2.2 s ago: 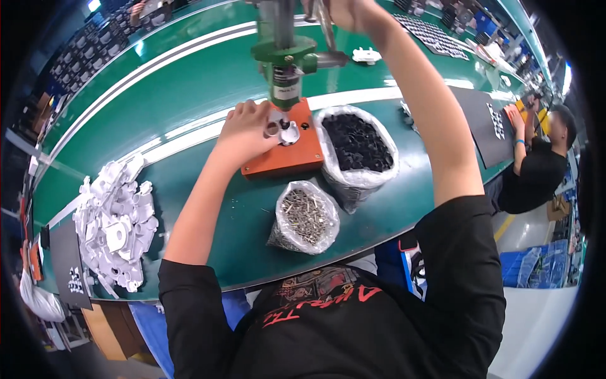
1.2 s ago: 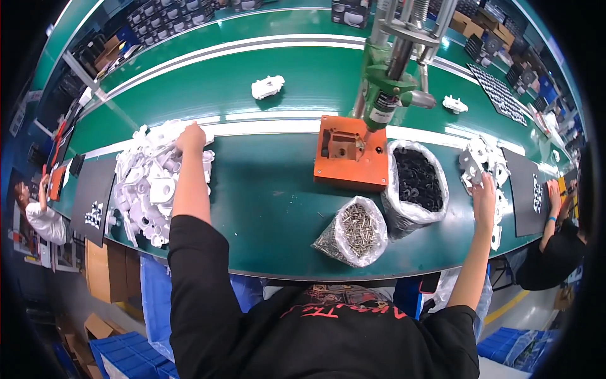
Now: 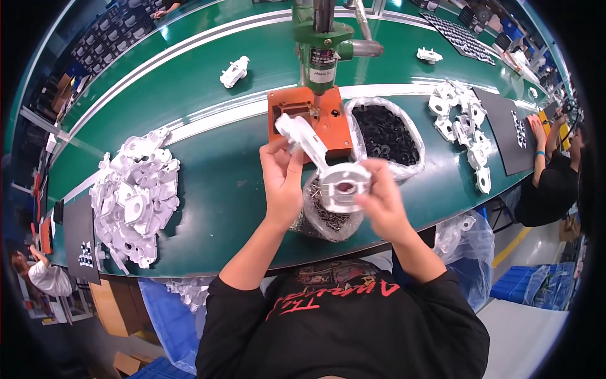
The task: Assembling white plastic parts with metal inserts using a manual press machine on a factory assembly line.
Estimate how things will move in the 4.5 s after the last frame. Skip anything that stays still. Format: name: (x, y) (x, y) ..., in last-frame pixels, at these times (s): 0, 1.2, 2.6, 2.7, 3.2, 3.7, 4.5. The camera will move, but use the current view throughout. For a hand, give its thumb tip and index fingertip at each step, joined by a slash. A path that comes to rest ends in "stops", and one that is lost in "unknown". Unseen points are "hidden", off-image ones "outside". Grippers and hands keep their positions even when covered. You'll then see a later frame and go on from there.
white plastic housing with tube: (301, 137) (356, 154) (305, 115) stops
white plastic cover with hole: (344, 187) (368, 160) hidden hidden hidden hidden hidden
left hand: (299, 152)/(289, 139) (351, 189)/(349, 164) (312, 137)/(308, 123) stops
right hand: (358, 196)/(353, 167) (380, 132)/(367, 122) (321, 109)/(322, 107) (321, 108)/(323, 108) (321, 110)/(326, 105) (339, 195)/(339, 191) (334, 169)/(332, 162)

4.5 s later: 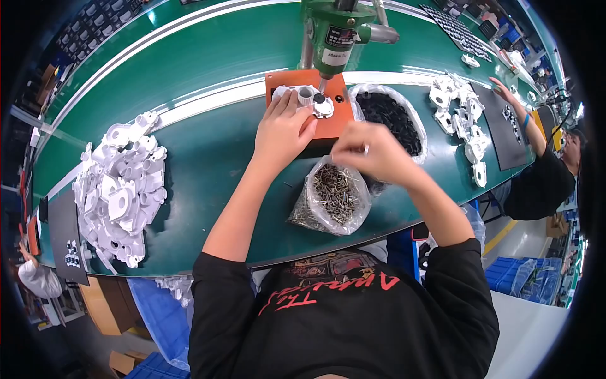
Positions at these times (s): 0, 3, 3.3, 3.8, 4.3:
press lever with red knob: (381, 11) (406, 4) outside stops
white plastic housing with tube: (306, 99) (308, 101) (301, 104) (223, 55) (234, 71)
white plastic housing with tube: hidden hidden hidden (144, 122) (167, 97)
left hand: (312, 121)/(309, 106) (307, 105)/(298, 80) (308, 111)/(303, 74) (209, 70)/(192, 59) (160, 100)/(157, 93)
right hand: (339, 159)/(338, 151) outside (415, 3)/outside (431, 131)/(438, 115) (434, 144)/(436, 130)

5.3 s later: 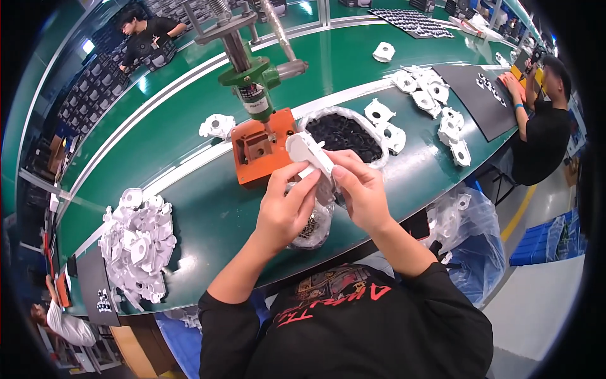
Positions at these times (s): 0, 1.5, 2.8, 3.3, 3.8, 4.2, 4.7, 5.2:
white plastic housing with tube: (308, 153) (263, 146) (264, 141) (263, 140) (266, 140) stops
small black plastic insert: hidden hidden (277, 132) (273, 137) (267, 140) stops
small metal pin: hidden hidden hidden hidden hidden hidden (293, 192) (281, 130)
left hand: (309, 191)/(314, 171) (256, 160)/(255, 156) (279, 163)/(268, 151) stops
right hand: (334, 171)/(324, 149) (338, 138)/(336, 131) (281, 130)/(281, 125) (282, 143)/(279, 137) (296, 169)/(288, 163) (307, 207)/(306, 203) (300, 191)/(298, 187) (283, 128)/(285, 131)

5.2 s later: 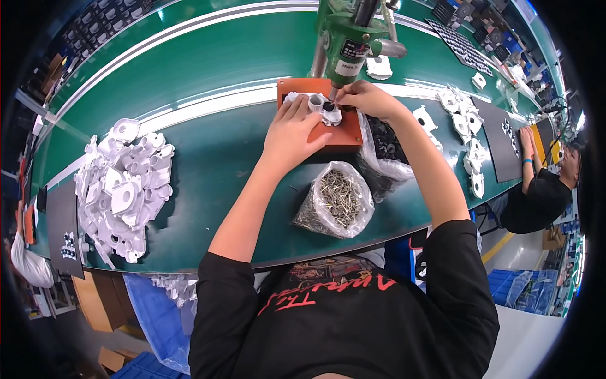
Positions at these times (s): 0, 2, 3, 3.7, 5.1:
press lever with red knob: (390, 21) (416, 93) outside stops
white plastic housing with tube: (318, 105) (306, 109) (348, 105) (387, 65) (387, 65)
white plastic cover with hole: hidden hidden hidden (427, 148) (453, 167)
left hand: (327, 135)/(316, 117) (326, 138)/(316, 121) (285, 98)/(276, 80) (166, 115)/(153, 99) (167, 125)/(161, 111)
right hand: (337, 100)/(337, 103) (476, 224)/(465, 200) (405, 66)/(403, 58) (410, 149)/(421, 139) (448, 156)/(441, 144)

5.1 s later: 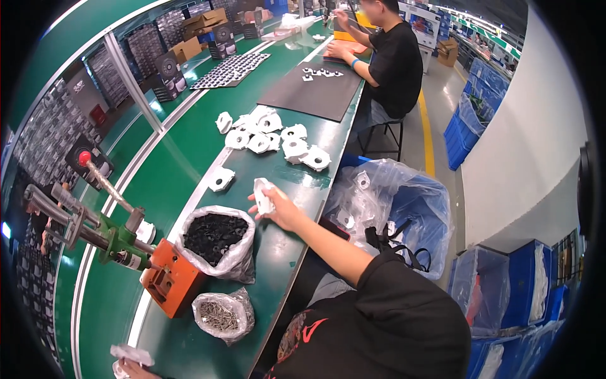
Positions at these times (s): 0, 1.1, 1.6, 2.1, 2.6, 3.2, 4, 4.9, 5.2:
white plastic housing with tube: (133, 356) (188, 286) (181, 285) (173, 278) (161, 278) (171, 285) (164, 276) stops
white plastic cover with hole: (263, 196) (195, 280) (188, 281) (180, 280) hidden hidden hidden hidden hidden
white plastic cover with hole: hidden hidden hidden hidden (231, 125) (245, 126) (235, 166) stops
left hand: (127, 357)/(120, 352) (195, 296)/(186, 291) (188, 295)/(171, 282) (183, 293)/(175, 294) (169, 293)/(163, 287) (177, 301)/(169, 294) (175, 284)/(170, 281) stops
right hand: (260, 189)/(253, 183) (201, 305)/(182, 259) (191, 302)/(177, 257) (196, 300)/(182, 247) (230, 120)/(233, 107) (238, 128)/(245, 118) (212, 228)/(209, 223) (171, 257)/(171, 254) (172, 259)/(171, 253)

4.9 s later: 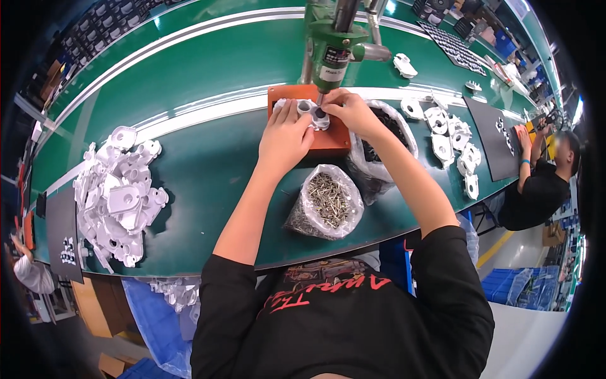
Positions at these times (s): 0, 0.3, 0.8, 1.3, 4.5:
press lever with red knob: (374, 24) (374, 24) (374, 24) (374, 24) (446, 71)
right hand: (324, 106)/(324, 104) (317, 107)/(320, 102) (331, 168)/(332, 162) (334, 205)/(332, 200) (468, 33)/(443, 29)

